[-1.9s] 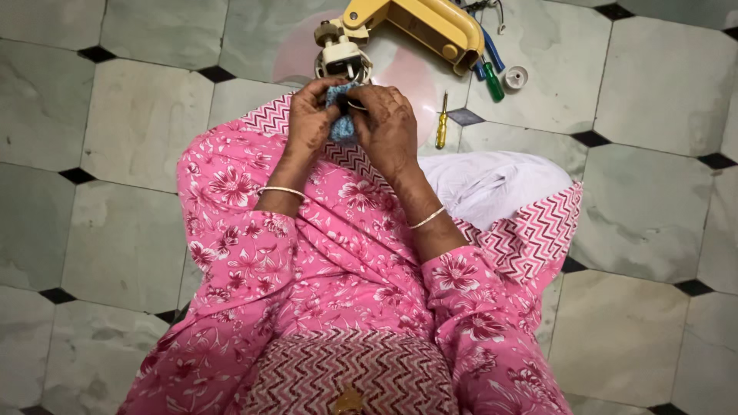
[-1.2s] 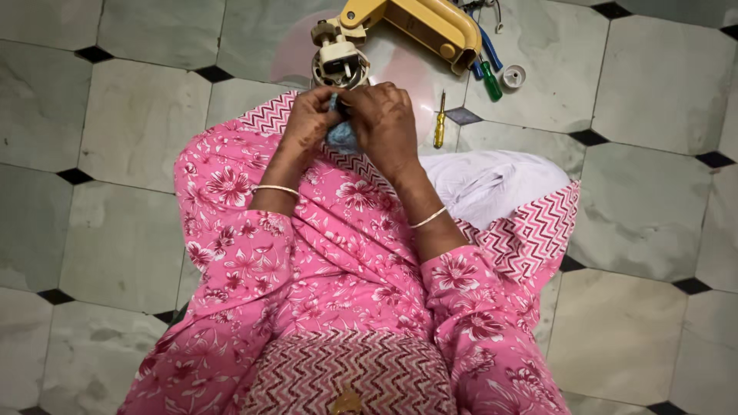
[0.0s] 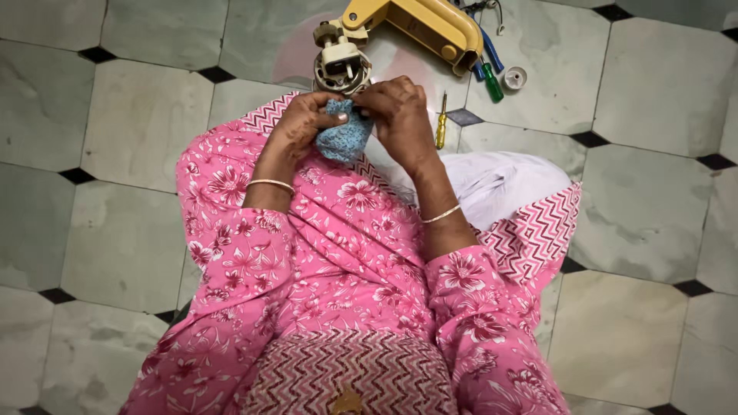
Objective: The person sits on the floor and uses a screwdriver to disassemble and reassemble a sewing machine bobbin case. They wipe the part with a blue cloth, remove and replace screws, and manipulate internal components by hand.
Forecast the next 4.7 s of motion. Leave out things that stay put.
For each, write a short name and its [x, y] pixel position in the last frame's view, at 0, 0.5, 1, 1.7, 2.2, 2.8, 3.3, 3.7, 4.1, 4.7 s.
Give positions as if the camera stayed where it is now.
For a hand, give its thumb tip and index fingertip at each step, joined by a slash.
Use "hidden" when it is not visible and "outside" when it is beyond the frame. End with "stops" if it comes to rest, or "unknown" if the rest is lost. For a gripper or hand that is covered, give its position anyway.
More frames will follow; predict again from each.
blue knitted cloth: [344, 134] [347, 136] [347, 135] [337, 129] [339, 124] [345, 129] [341, 119] [335, 116] [338, 117] [318, 82]
small black box component with wires: [359, 111] [363, 112] [368, 110] [351, 109] [361, 110] [362, 101] [363, 93] [355, 94] [359, 97] [357, 103]
left hand: [345, 120]/[347, 102] [346, 126]/[351, 109] [348, 123]/[350, 103] [341, 113]/[340, 97] [338, 113]/[337, 97] [346, 115]/[344, 98] [341, 105]/[338, 88] [338, 100]/[337, 84] [339, 101]/[339, 82] [305, 72]/[294, 54]
right hand: [368, 109]/[355, 101] [369, 113]/[360, 103] [380, 111]/[363, 100] [351, 120]/[349, 96] [355, 115]/[362, 95] [356, 99]/[372, 93] [363, 95]/[372, 80] [351, 112]/[355, 76] [355, 114]/[354, 79] [367, 114]/[356, 92]

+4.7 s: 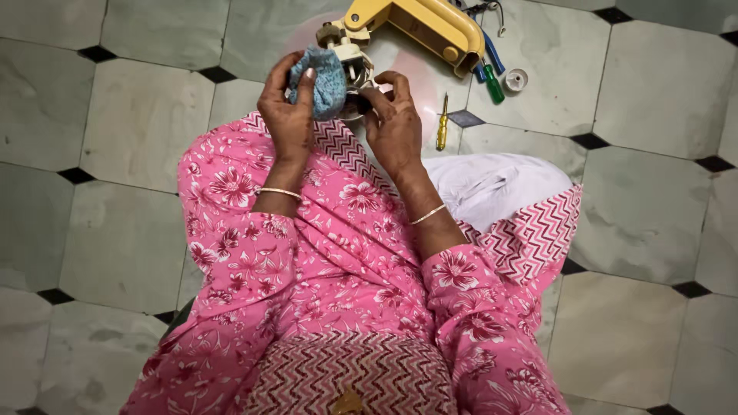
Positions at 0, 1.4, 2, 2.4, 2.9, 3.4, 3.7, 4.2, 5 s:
blue knitted cloth: [322, 83] [329, 87] [338, 98] [350, 115] [354, 117] [348, 122] [325, 108] [348, 115] [268, 96]
small black box component with wires: [361, 104] [356, 95] [355, 97] [366, 95] [371, 93] [364, 91] [334, 105] [388, 81] [361, 91]
left hand: [309, 73]/[298, 54] [317, 77]/[309, 61] [327, 92]/[324, 75] [339, 104]/[339, 89] [345, 104]/[344, 90] [342, 103]/[343, 88] [321, 92]/[316, 79] [334, 102]/[332, 87] [365, 114]/[353, 71]
right hand: [370, 115]/[360, 93] [360, 106]/[361, 88] [356, 111]/[364, 85] [363, 105]/[363, 84] [368, 97]/[371, 78] [365, 101]/[368, 77] [336, 123]/[337, 96] [401, 82]/[401, 65] [377, 94]/[374, 82]

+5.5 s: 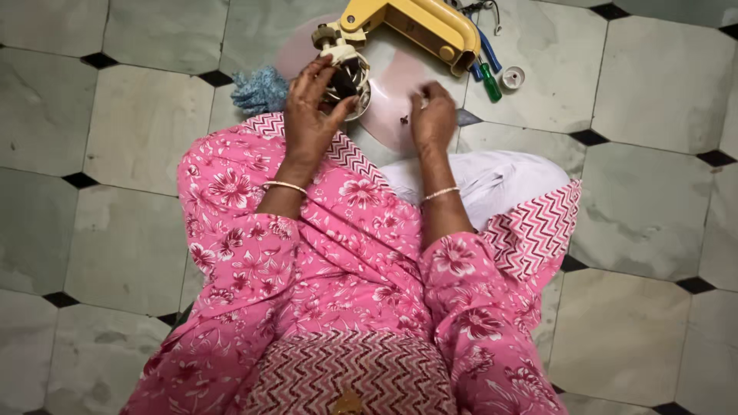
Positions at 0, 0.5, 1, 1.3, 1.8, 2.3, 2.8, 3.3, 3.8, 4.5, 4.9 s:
small black box component with wires: [343, 83] [337, 81] [328, 75] [331, 80] [338, 90] [336, 87] [333, 85] [334, 86] [334, 86] [319, 68] [313, 73]
yellow screwdriver: [440, 110] [441, 101] [381, 77] [373, 84] [375, 94] [385, 90] [382, 87] [385, 83] [385, 88] [390, 75] [352, 100]
left hand: [354, 103]/[336, 63] [346, 100]/[332, 62] [342, 97]/[328, 54] [343, 101]/[332, 59] [341, 106]/[335, 69] [339, 103]/[334, 69] [341, 102]/[330, 67] [343, 104]/[333, 69] [344, 104]/[332, 69] [320, 79]/[308, 46] [293, 71]/[307, 55]
right hand: [411, 100]/[420, 94] [435, 109]/[445, 103] [389, 83]/[387, 71] [380, 92]/[380, 82] [368, 96]/[372, 91] [387, 92]/[389, 86] [383, 94]/[386, 82] [384, 89]/[390, 78] [382, 91]/[393, 85] [394, 79]/[398, 76] [355, 106]/[360, 95]

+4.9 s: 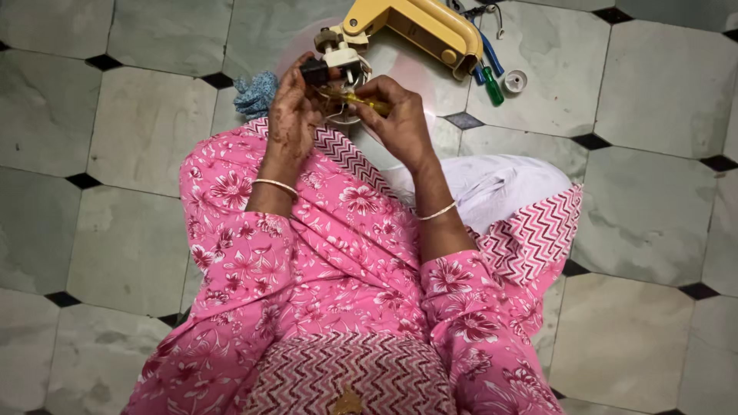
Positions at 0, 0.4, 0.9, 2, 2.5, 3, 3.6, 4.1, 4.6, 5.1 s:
small black box component with wires: [315, 73] [311, 73] [311, 81] [291, 77] [309, 80] [331, 94] [358, 111] stops
yellow screwdriver: [354, 100] [355, 106] [358, 113] [358, 87] [370, 106] [402, 75] [396, 79] [390, 76] stops
left hand: [295, 71]/[309, 55] [290, 75]/[309, 60] [292, 75]/[313, 65] [270, 75]/[296, 70] [285, 70]/[300, 67] [363, 107]/[358, 83] [356, 102]/[357, 88] [352, 104]/[358, 92] [358, 96]/[353, 88] [358, 101]/[354, 91]
right hand: [356, 106]/[362, 95] [344, 108]/[347, 96] [343, 105]/[346, 99] [331, 120]/[334, 95] [352, 107]/[348, 98] [376, 97]/[377, 80] [370, 99]/[373, 79] [370, 94]/[369, 99] [367, 97]/[366, 88] [367, 95]/[371, 93]

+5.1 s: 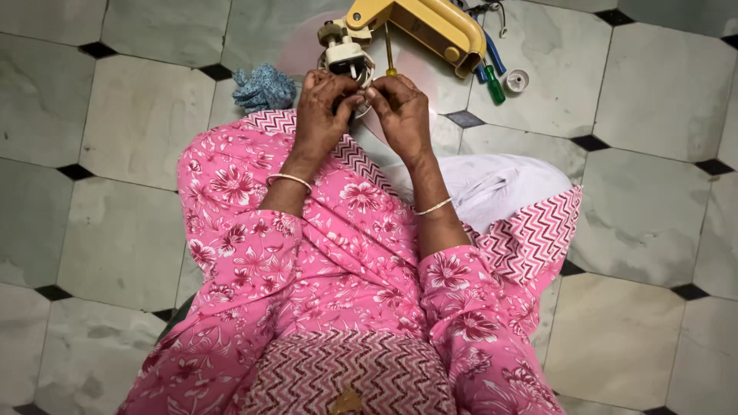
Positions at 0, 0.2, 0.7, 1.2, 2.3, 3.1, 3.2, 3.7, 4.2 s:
small black box component with wires: [360, 108] [360, 108] [360, 108] [365, 100] [356, 125] [356, 125] [356, 125] [331, 106] [306, 88]
yellow screwdriver: [391, 69] [391, 71] [417, 71] [408, 70] [397, 74] [390, 70] [390, 70] [410, 62] [429, 61]
left hand: [359, 98]/[355, 87] [359, 100]/[356, 91] [330, 77]/[345, 114] [345, 97]/[353, 107] [361, 102]/[362, 94] [360, 102]/[357, 92] [360, 103]/[360, 92] [360, 103]/[362, 114] [301, 64]/[307, 71]
right hand: [368, 91]/[373, 90] [370, 92]/[370, 94] [397, 76]/[392, 84] [386, 78]/[384, 81] [373, 94]/[375, 99] [372, 98]/[376, 93] [373, 96]/[377, 94] [392, 76]/[391, 88] [405, 72]/[399, 64]

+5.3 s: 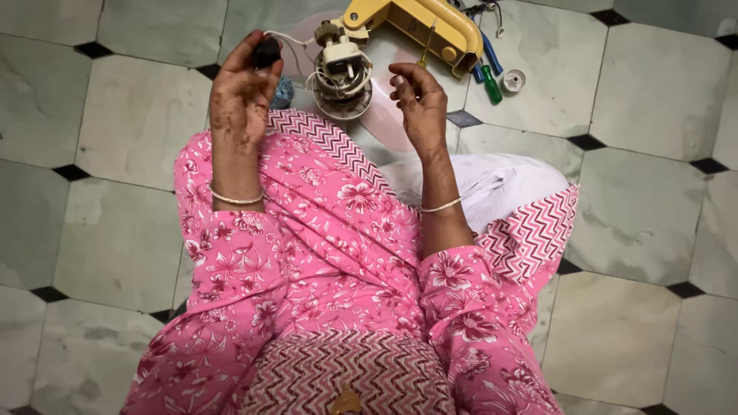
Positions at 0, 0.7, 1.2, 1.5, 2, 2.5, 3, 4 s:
small black box component with wires: [266, 53] [285, 68] [318, 78] [317, 76] [314, 76] [333, 89] [342, 82] [321, 75]
yellow screwdriver: [422, 62] [412, 67] [403, 68] [401, 70] [399, 71] [365, 81] [384, 78] [411, 73]
left hand: [261, 71]/[259, 32] [274, 57]/[290, 61] [317, 89]/[314, 69] [317, 88]/[313, 68] [314, 90]/[311, 69] [325, 97]/[322, 77] [341, 102]/[340, 71] [320, 91]/[315, 68]
right hand: [398, 78]/[392, 70] [388, 84]/[382, 74] [381, 88]/[376, 77] [387, 91]/[376, 81] [385, 94]/[376, 84] [339, 109]/[346, 84] [350, 94]/[355, 89] [391, 77]/[385, 70]

